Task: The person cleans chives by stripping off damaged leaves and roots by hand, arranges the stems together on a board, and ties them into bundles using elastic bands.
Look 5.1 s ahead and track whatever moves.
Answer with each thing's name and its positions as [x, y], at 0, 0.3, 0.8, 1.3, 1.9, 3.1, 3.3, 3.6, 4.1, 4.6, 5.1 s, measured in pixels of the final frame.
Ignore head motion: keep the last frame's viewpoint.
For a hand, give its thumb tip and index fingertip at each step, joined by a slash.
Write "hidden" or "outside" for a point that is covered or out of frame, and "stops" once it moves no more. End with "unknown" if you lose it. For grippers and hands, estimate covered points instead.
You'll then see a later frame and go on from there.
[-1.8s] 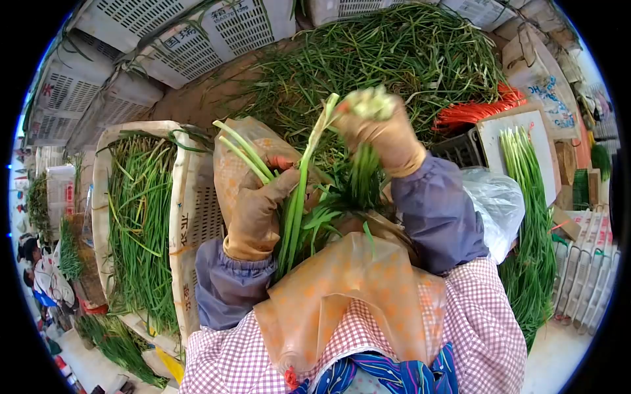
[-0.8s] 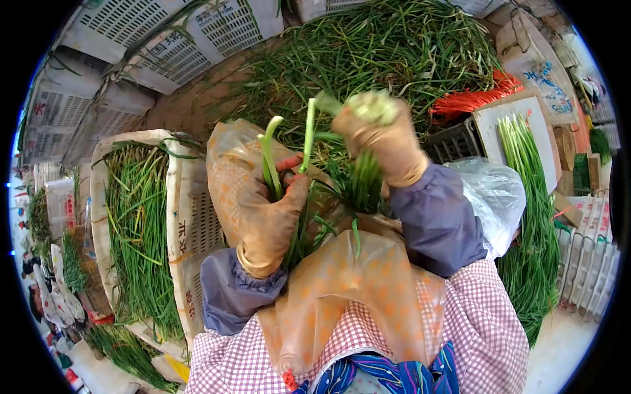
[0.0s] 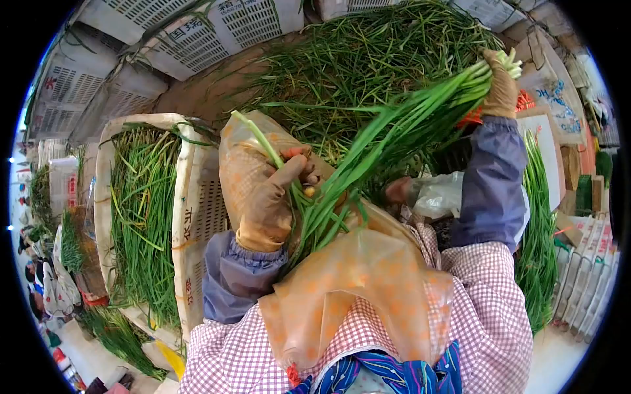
bunch of cleaned chives: [424, 116] [380, 152] [391, 137] [371, 150] [482, 110] [488, 132] [491, 135] [479, 145] [510, 166] [488, 168] [491, 174]
few loose chive stalks: [294, 187] [313, 180] [306, 187] [333, 197] hidden hidden hidden hidden hidden hidden hidden
left hand: [299, 160]/[303, 152] [305, 155]/[317, 146] [309, 166]/[317, 164] [341, 173]/[351, 174] [236, 112]/[242, 101] [310, 111]/[325, 94] [259, 91]/[265, 77] [455, 113]/[478, 88] [297, 110]/[298, 102] [438, 178]/[435, 157] [429, 170]/[422, 169]
right hand: [485, 46]/[480, 47] [349, 117]/[347, 105] [383, 77]/[380, 74] [327, 122]/[337, 109] [536, 69]/[540, 72] [582, 138]/[578, 142] [575, 139]/[571, 138] [557, 121]/[551, 121] [591, 172]/[583, 174] [583, 160]/[574, 163] [573, 155]/[566, 160]

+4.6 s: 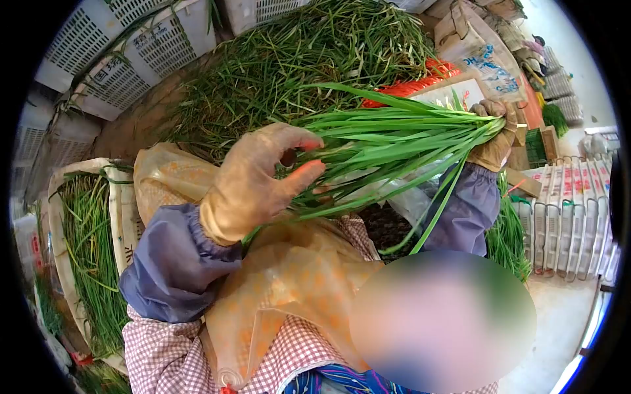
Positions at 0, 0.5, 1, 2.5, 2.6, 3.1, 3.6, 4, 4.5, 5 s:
bunch of cleaned chives: [399, 143] [394, 147] [388, 151] [345, 101] [326, 103] [295, 143] [271, 129] [267, 141] [259, 139] [269, 151]
left hand: [317, 167]/[312, 146] [314, 161]/[310, 162] [301, 156]/[300, 151] [377, 136]/[350, 58] [351, 133]/[341, 86] [317, 147]/[319, 116] [289, 116]/[286, 91] [289, 130]/[277, 98] [285, 130]/[259, 103] [282, 161]/[303, 120]
right hand: [513, 106]/[503, 112] [499, 104]/[491, 111] [482, 98]/[475, 107] [352, 28]/[361, 30] [322, 34]/[321, 31] [267, 56]/[251, 49] [289, 145]/[275, 152] [276, 117]/[279, 92] [228, 103]/[236, 97] [236, 92]/[216, 42]

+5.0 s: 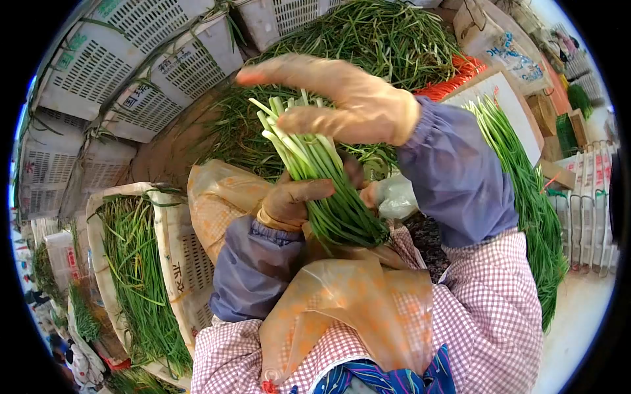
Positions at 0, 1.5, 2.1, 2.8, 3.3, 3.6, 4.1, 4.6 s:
bunch of cleaned chives: [317, 175] [313, 177] [297, 180] [500, 166] [509, 163] [507, 169] [496, 167] [496, 167]
left hand: [331, 186]/[347, 142] [299, 173]/[322, 115] [308, 132]/[298, 98] outside [487, 141]/[479, 142] [484, 140]/[479, 139] [509, 109]/[513, 106] [503, 122]/[499, 116]
right hand: [282, 126]/[252, 76] [349, 147]/[336, 86] [327, 229]/[306, 193] [554, 212]/[537, 162] [509, 163]/[522, 134] [505, 164]/[523, 141] [496, 168]/[514, 143] [500, 167]/[517, 141]

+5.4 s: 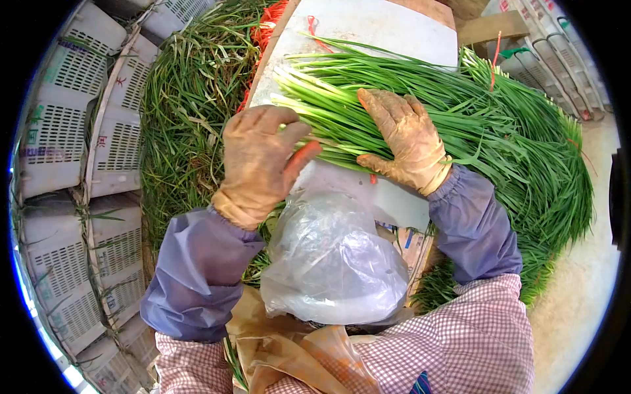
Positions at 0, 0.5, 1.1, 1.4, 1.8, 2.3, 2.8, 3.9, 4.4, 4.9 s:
left hand: [316, 142]/[306, 130] [333, 150]/[333, 145] [205, 117]/[202, 115] [322, 148]/[318, 137] [328, 150]/[328, 144] [299, 131]/[293, 124] [313, 138]/[315, 131] [372, 100]/[367, 84] [372, 96]/[367, 90] [367, 95]/[359, 88]
right hand: [368, 158]/[365, 93] [364, 159]/[365, 94] [363, 157]/[365, 94] [362, 157]/[366, 95] [362, 156]/[366, 95] [364, 155]/[366, 94] [365, 154]/[374, 94] [534, 210]/[536, 202] [485, 180]/[478, 177] [518, 219]/[512, 218]

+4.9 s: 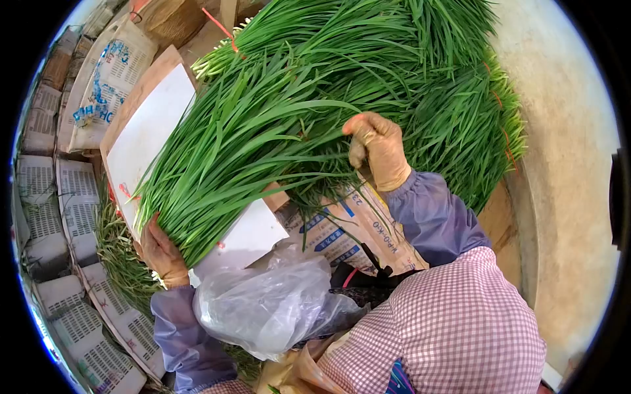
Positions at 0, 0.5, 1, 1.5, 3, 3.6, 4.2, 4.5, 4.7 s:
yellowed chive leaf: hidden hidden [313, 136] [297, 175] [295, 190] hidden hidden hidden hidden
right hand: [353, 124]/[346, 130] [310, 130]/[310, 126] [314, 148]/[315, 150] [318, 194]/[317, 192] [304, 179]/[302, 181] [298, 177]/[296, 184] [329, 93]/[320, 95] [288, 98]/[291, 109] [287, 106]/[291, 109]

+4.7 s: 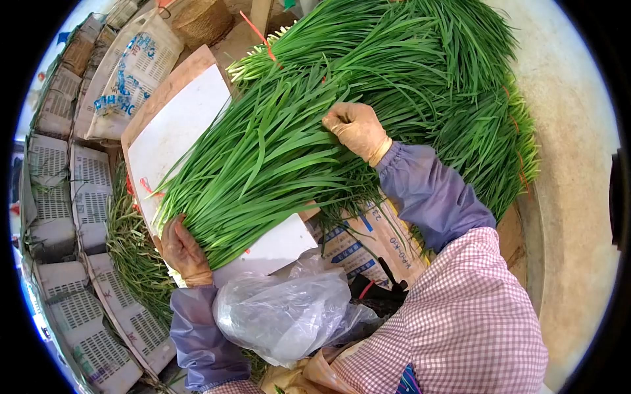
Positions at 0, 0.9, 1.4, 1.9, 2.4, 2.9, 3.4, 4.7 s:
left hand: [179, 224]/[182, 218] [161, 271]/[148, 262] outside outside outside outside outside outside
right hand: [326, 120]/[328, 123] [223, 375]/[177, 353] outside outside outside outside outside outside

